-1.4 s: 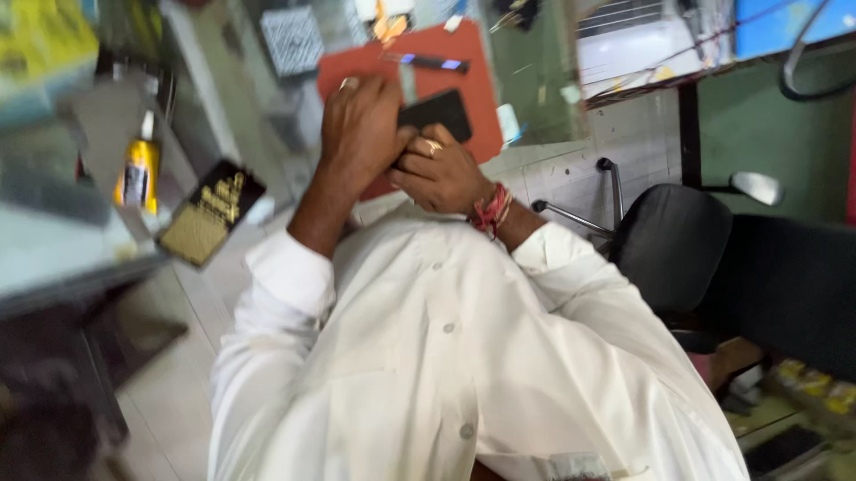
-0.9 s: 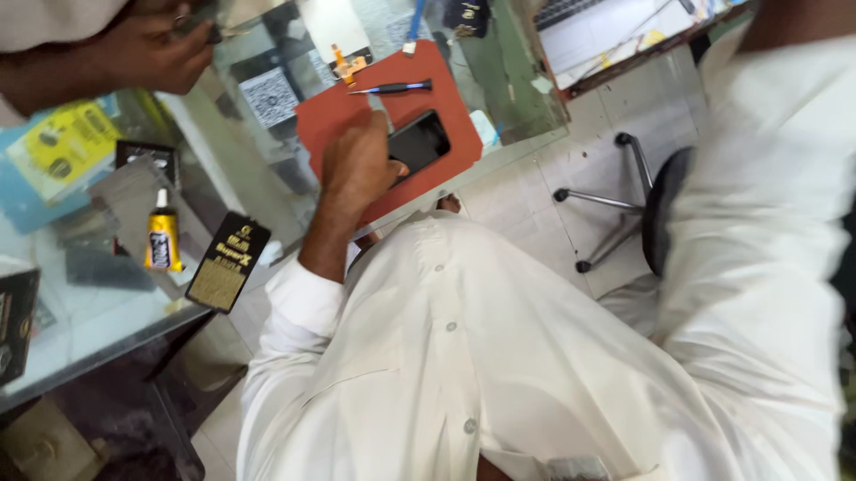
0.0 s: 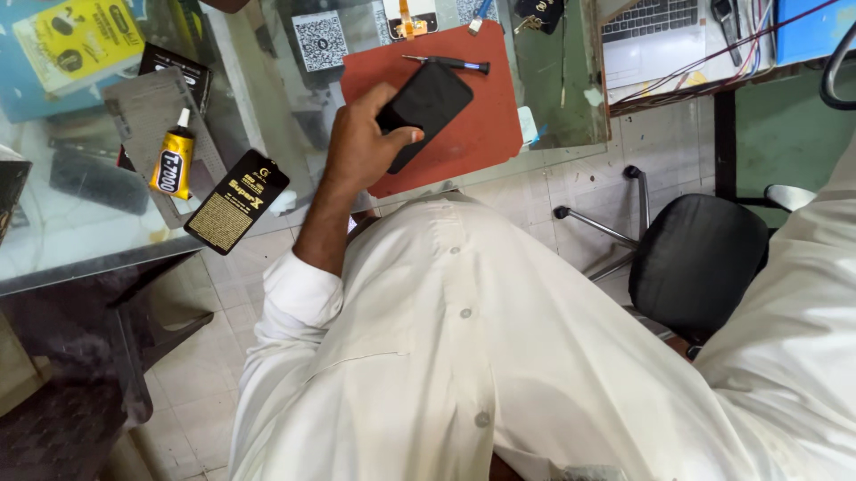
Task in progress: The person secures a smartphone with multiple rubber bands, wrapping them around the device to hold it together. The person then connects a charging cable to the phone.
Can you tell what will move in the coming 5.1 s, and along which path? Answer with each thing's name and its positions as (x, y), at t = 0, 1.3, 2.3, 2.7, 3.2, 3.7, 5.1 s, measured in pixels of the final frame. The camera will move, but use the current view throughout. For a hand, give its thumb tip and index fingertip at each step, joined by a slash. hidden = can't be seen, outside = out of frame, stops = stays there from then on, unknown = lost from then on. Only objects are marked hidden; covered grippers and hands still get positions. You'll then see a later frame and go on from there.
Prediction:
black smartphone: (420, 114) (379, 120) (408, 128) (430, 135) (417, 99) (416, 101) (416, 90)
thin tan rubber band: hidden hidden (443, 135) (444, 125) (445, 113) (446, 100) (463, 122)
left hand: (419, 135)/(402, 111) (394, 132)/(384, 105) (414, 138)/(414, 121) (434, 150)/(433, 128) (422, 108)/(416, 88) (427, 103)/(415, 84) (421, 97)/(399, 55)
right hand: (770, 64)/(758, 52) (477, 98)/(483, 88) (447, 135)/(453, 132) (454, 118)/(453, 120) (476, 99)/(458, 74) (425, 156)/(419, 71) (457, 192)/(446, 58)

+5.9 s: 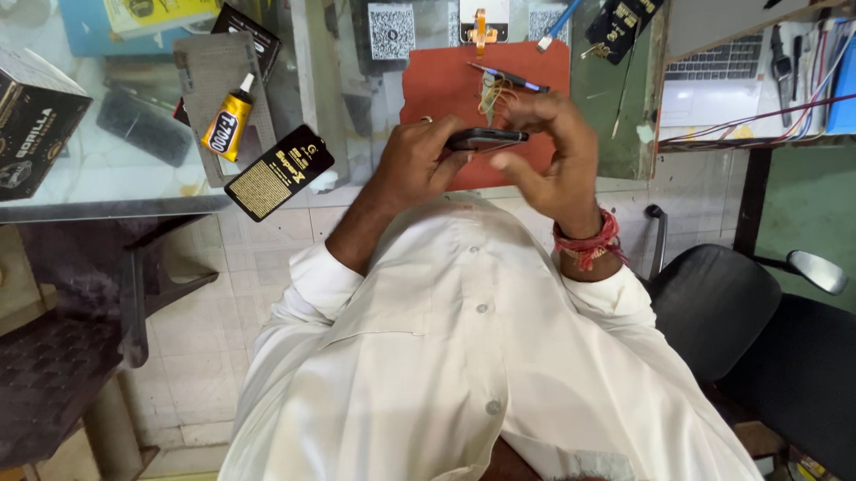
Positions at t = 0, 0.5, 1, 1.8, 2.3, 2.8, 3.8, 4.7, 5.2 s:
black smartphone: (479, 139) (427, 118) (360, 137) (446, 142) (417, 127) (429, 87) (406, 101) (355, 98) (449, 172)
thin tan rubber band: (484, 138) (418, 137) (354, 145) (428, 143) (400, 130) (409, 93) (385, 113) (351, 120) (424, 164)
thin tan rubber band: hidden hidden hidden hidden (512, 102) (487, 107) (439, 117) (492, 149) (477, 165)
left hand: (470, 153)/(466, 134) (404, 123)/(396, 106) (341, 130)/(344, 108) (434, 133)/(435, 105) (406, 111)/(418, 96) (425, 78)/(419, 58) (412, 99)/(396, 73) (338, 83)/(334, 65) (458, 189)/(446, 159)
right hand: (502, 158)/(523, 124) (469, 149)/(476, 129) (495, 126)/(501, 120) (466, 117)/(471, 120) (625, 78)/(607, 94) (490, 145)/(499, 95) (482, 202)/(487, 182) (580, 183)/(541, 112) (450, 192)/(461, 141)

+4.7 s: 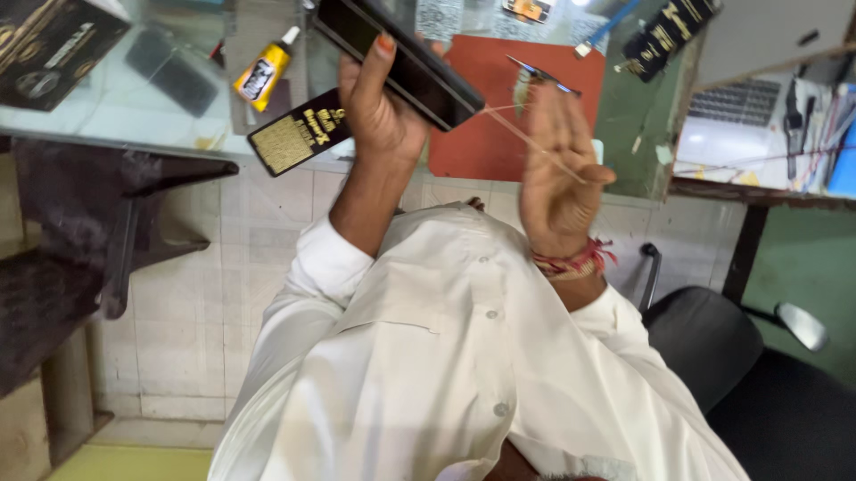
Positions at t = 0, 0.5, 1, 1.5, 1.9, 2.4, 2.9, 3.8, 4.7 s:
black smartphone: (399, 59) (475, 151) (454, 141) (458, 110) (455, 109) (460, 110) (400, 95) (383, 117) (380, 108)
thin tan rubber band: (391, 80) (451, 141) (447, 130) (445, 119) (434, 124) (439, 122) (383, 105) (366, 126) (361, 109)
thin tan rubber band: (522, 134) (506, 146) (465, 140) (467, 104) (465, 101) (473, 104) (414, 89) (395, 110) (394, 108)
left hand: (386, 39)/(384, 23) (480, 172)/(473, 140) (472, 146)/(458, 114) (449, 95)/(457, 87) (450, 91)/(456, 82) (460, 92)/(471, 92) (405, 80)/(391, 57) (396, 108)/(369, 78) (389, 98)/(385, 66)
right hand: (604, 177)/(574, 106) (475, 168)/(494, 119) (490, 188)/(515, 144) (478, 177)/(512, 120) (487, 153)/(500, 116) (487, 146)/(497, 117) (599, 124)/(605, 122) (515, 121)/(521, 113) (496, 92)/(501, 84)

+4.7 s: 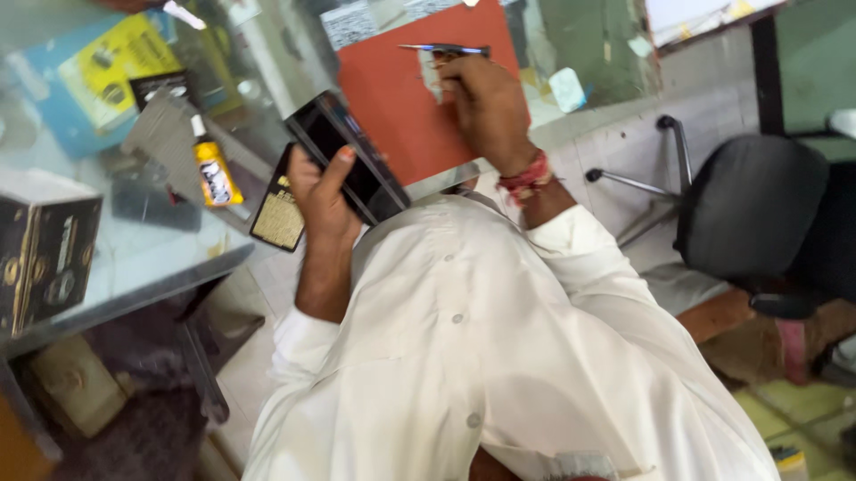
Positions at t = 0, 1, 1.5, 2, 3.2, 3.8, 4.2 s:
black smartphone: (348, 158) (441, 108) (457, 100) (423, 97) (363, 28) (448, 170) (432, 194)
thin tan rubber band: (332, 168) hidden hidden (409, 110) (360, 52) hidden hidden
thin tan rubber band: (360, 151) hidden hidden (440, 83) (381, 2) hidden hidden
thin tan rubber band: hidden (504, 59) (531, 57) (468, 114) (509, 62) (451, 155) (442, 169)
left hand: (351, 145)/(331, 117) (441, 105)/(436, 74) (459, 99)/(448, 60) (414, 83)/(413, 73) (302, 31)/(304, 29) (444, 181)/(434, 158) (432, 198)/(426, 177)
right hand: (446, 82)/(447, 73) (555, 14)/(562, 49) (526, 57)/(517, 28) (475, 179)/(449, 94) (608, 91)/(617, 73) (450, 210)/(435, 119) (436, 194)/(419, 154)

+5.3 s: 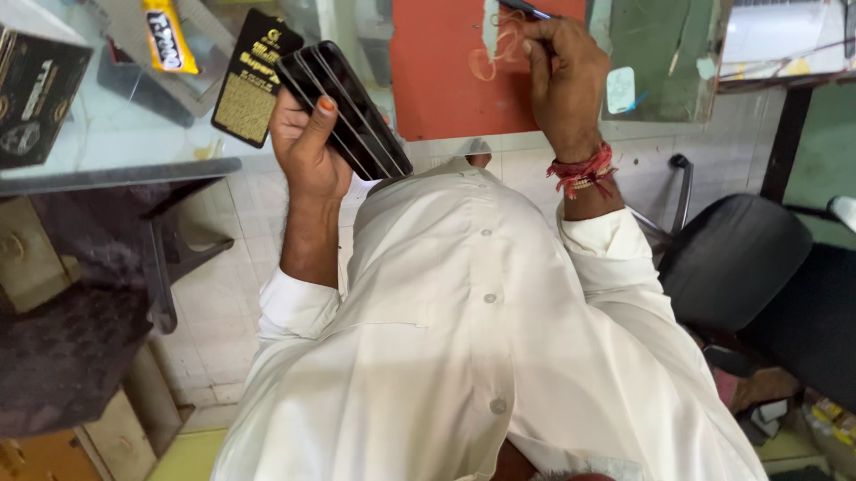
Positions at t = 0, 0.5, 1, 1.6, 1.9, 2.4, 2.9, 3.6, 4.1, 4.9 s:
black smartphone: (345, 114) (454, 118) (453, 78) (477, 89) (443, 99) (453, 115) (479, 81) (515, 39) (527, 62) (491, 130)
thin tan rubber band: (328, 123) (437, 114) (436, 76) (461, 86) (451, 93) (436, 106) hidden hidden hidden hidden
thin tan rubber band: (358, 107) (469, 122) (469, 83) (491, 92) (481, 103) (464, 123) (497, 83) (537, 31) (548, 60) hidden
thin tan rubber band: (344, 114) (455, 119) (454, 79) (477, 89) (467, 98) (450, 114) (478, 84) (516, 40) (526, 65) hidden
thin tan rubber band: hidden hidden (547, 25) (514, 49) (485, 69) (502, 82) hidden hidden hidden (517, 119)
left hand: (324, 98)/(327, 74) (454, 89)/(466, 73) (458, 51)/(462, 31) (476, 59)/(497, 46) (439, 77)/(458, 64) (454, 100)/(469, 75) (482, 56)/(478, 25) (503, 17)/outside (524, 37)/(521, 12) (504, 128)/(505, 103)
right hand: (531, 42)/(534, 35) (492, 82)/(500, 73) (558, 23)/(562, 27) (521, 35)/(520, 36) (514, 47)/(504, 72) (531, 78)/(509, 72) (494, 99)/(500, 87) (540, 120)/(541, 126) (528, 147)/(532, 129) (511, 140)/(510, 116)

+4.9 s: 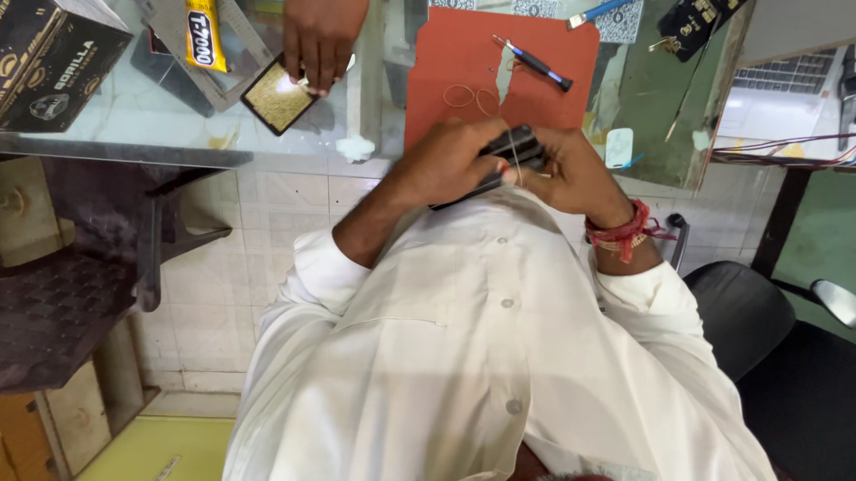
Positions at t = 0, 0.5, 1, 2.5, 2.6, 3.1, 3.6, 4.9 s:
black smartphone: (490, 163) (504, 122) (500, 160) (482, 143) (470, 129) (463, 171) (423, 155) (439, 113)
small black and blue screwdriver: (534, 63) (534, 63) (534, 63) (534, 63) (534, 63) (534, 63) (541, 66) (635, 73)
thin tan rubber band: (515, 156) (573, 97) (513, 155) (490, 130) (473, 105) (437, 156) (407, 197) (448, 167)
left hand: (501, 164)/(505, 140) (501, 112)/(509, 80) (497, 174)/(508, 128) (481, 148)/(479, 125) (474, 122)/(467, 101) (457, 195)/(453, 156) (410, 166)/(408, 154) (436, 121)/(443, 106)
right hand: (506, 176)/(509, 153) (695, 103)/(694, 65) (525, 161)/(521, 148) (501, 152)/(520, 120) (484, 173)/(496, 128) (522, 168)/(503, 155) (552, 76)/(563, 74) (485, 141)/(492, 141)

